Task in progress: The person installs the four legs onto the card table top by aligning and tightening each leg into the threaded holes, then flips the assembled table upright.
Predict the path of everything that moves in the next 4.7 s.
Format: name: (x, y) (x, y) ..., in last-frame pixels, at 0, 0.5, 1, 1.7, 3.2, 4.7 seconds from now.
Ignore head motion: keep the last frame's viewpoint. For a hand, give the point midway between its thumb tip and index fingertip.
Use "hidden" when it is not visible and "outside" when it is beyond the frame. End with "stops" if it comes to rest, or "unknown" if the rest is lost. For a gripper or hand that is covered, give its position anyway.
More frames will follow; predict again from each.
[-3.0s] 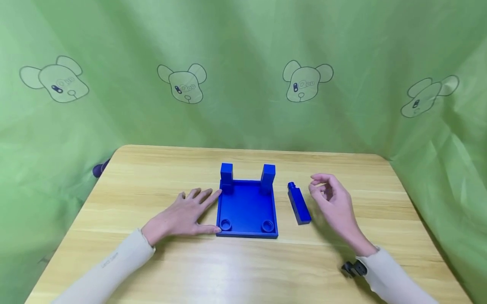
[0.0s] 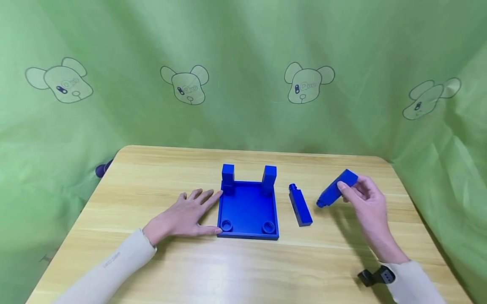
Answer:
blue threaded table leg: (338, 188) (320, 185) (292, 188) (250, 203) (226, 216) (226, 216)
right hand: (353, 182) (335, 178) (308, 179) (265, 192) (236, 212) (233, 212)

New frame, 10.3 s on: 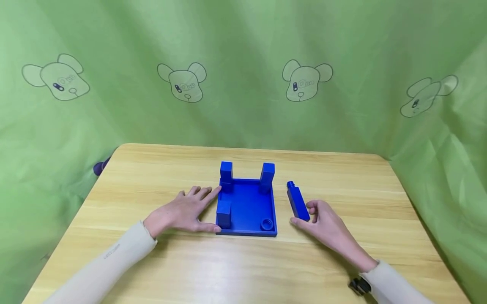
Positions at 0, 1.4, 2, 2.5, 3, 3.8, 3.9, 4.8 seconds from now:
blue threaded table leg: (298, 203) (305, 198) (300, 198) (283, 206) (274, 212) (269, 213) stops
right hand: (310, 211) (323, 192) (315, 189) (298, 195) (286, 204) (277, 209) (275, 208) (276, 212)

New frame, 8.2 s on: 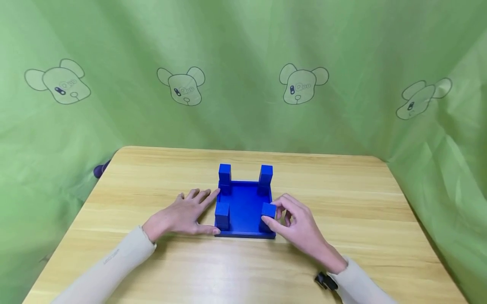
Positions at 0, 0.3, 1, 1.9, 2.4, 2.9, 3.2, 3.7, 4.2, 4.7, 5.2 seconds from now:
blue square table top: (245, 209) (245, 209) (245, 209) (245, 209) (245, 209) (245, 209) (245, 209) (245, 209) (245, 208) (244, 203) (244, 197)
right hand: (277, 215) (274, 213) (279, 215) (276, 216) (278, 216) (278, 215) (286, 204) (288, 192) (282, 198) (281, 192) (281, 193)

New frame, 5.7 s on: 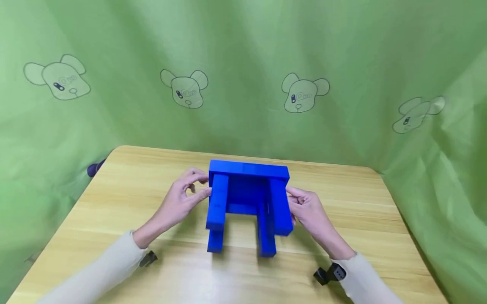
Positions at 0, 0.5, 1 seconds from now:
blue threaded table leg: (216, 238) (222, 218) hidden
blue threaded table leg: (266, 237) (258, 223) hidden

